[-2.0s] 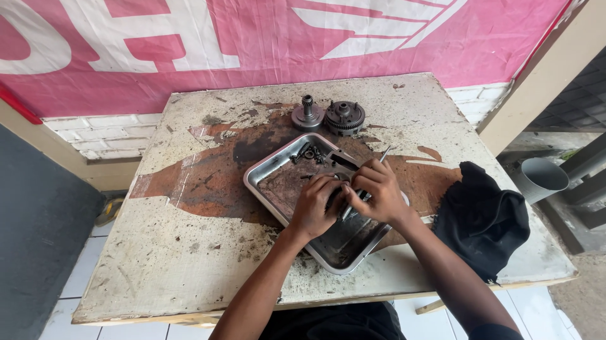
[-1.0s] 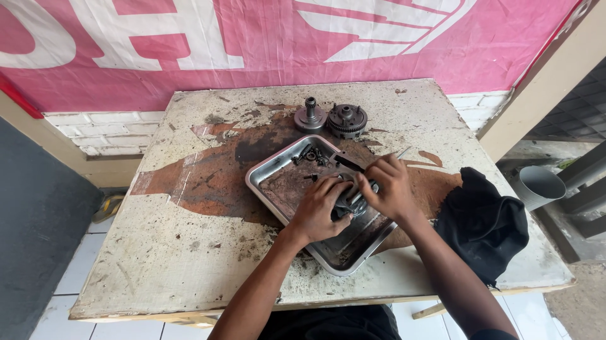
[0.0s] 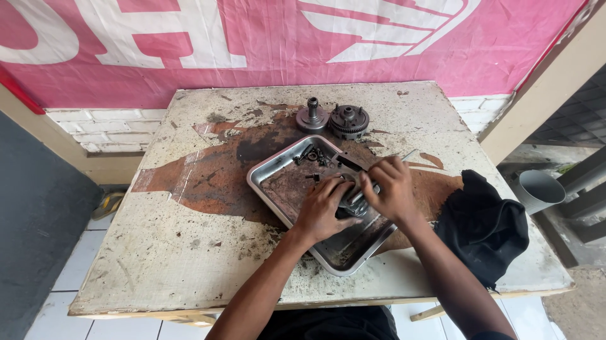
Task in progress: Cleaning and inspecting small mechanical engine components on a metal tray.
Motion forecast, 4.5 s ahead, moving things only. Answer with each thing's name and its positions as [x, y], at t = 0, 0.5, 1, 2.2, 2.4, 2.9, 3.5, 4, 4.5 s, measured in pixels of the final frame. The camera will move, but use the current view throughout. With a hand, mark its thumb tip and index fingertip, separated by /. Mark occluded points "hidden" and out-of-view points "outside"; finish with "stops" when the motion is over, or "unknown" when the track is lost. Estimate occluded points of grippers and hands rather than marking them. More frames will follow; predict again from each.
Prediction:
slender metal hand tool: [377, 185] [381, 181] [383, 182] [378, 190] [364, 199] [360, 201] [362, 202] [365, 201] [374, 196]
right hand: [360, 176]/[369, 184] [364, 172]/[372, 181] [365, 171]/[374, 180] [363, 184]/[369, 190] [349, 198]/[358, 201] [346, 201]/[356, 205] [346, 199]/[356, 204] [350, 196]/[358, 201] [360, 192]/[366, 198]

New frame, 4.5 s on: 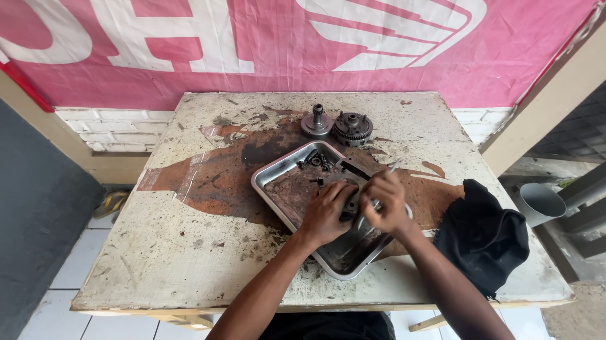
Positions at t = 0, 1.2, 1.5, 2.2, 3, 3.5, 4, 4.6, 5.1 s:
slender metal hand tool: [374, 200] [366, 204] [382, 184] [376, 193] [377, 190] [377, 191] [366, 202] [368, 199] [371, 197]
right hand: [361, 196]/[366, 202] [352, 200]/[358, 204] [369, 178]/[373, 185] [361, 189]/[365, 196] [364, 184]/[370, 192] [367, 184]/[370, 192] [351, 196]/[358, 203] [356, 190]/[362, 200] [358, 189]/[364, 199]

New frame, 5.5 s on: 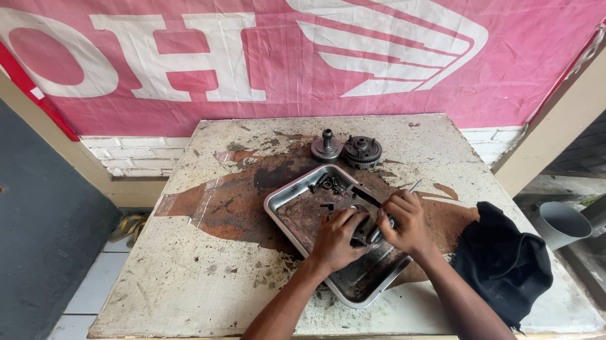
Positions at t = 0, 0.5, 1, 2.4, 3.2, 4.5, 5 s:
right hand: [379, 210]/[384, 219] [378, 207]/[383, 217] [379, 207]/[384, 211] [388, 205]/[394, 210] [408, 201]/[399, 216] [377, 199]/[386, 218] [374, 195]/[387, 214]

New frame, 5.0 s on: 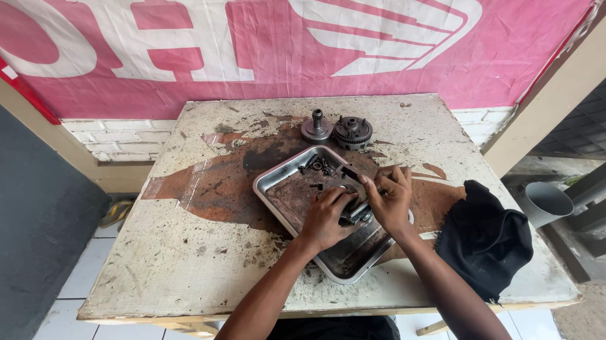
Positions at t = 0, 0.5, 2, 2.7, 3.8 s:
slender metal hand tool: [379, 195] [375, 197] [374, 202] [366, 208] [371, 203]
right hand: [363, 174]/[376, 194] [357, 185]/[372, 197] [358, 193]/[369, 200] [350, 199]/[362, 206] [357, 193]/[367, 201]

